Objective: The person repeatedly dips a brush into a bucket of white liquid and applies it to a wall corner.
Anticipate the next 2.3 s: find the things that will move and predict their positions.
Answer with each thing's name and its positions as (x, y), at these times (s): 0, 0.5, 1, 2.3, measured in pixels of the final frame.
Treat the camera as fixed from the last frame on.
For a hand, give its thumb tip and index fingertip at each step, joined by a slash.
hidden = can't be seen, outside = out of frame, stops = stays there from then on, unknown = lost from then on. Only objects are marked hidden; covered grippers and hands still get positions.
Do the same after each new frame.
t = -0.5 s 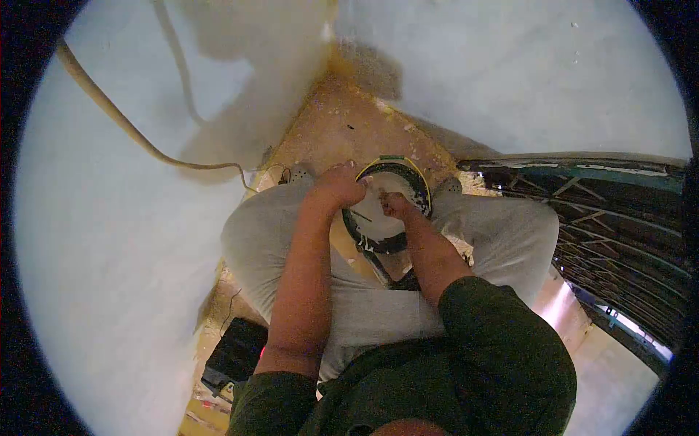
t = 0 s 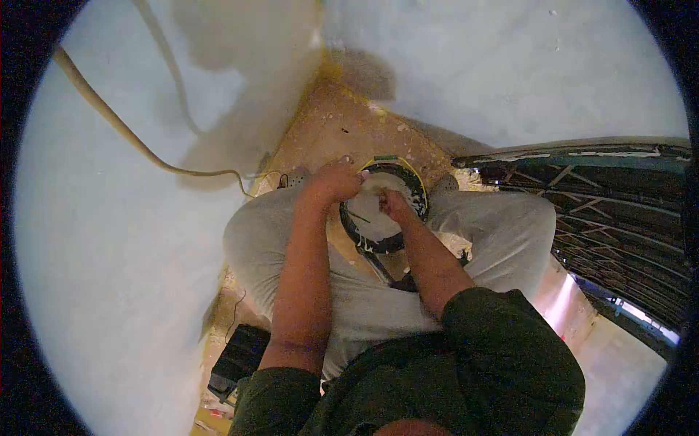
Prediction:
small brush with dark handle and white-coated tip: (378, 194) (383, 191) (394, 189) (397, 172)
left hand: (369, 173)/(353, 163) (368, 173)/(352, 161) (361, 176)/(350, 160) (373, 211)/(358, 213)
right hand: (377, 196)/(374, 200) (383, 183)/(377, 186) (397, 183)/(394, 183) (415, 204)/(409, 206)

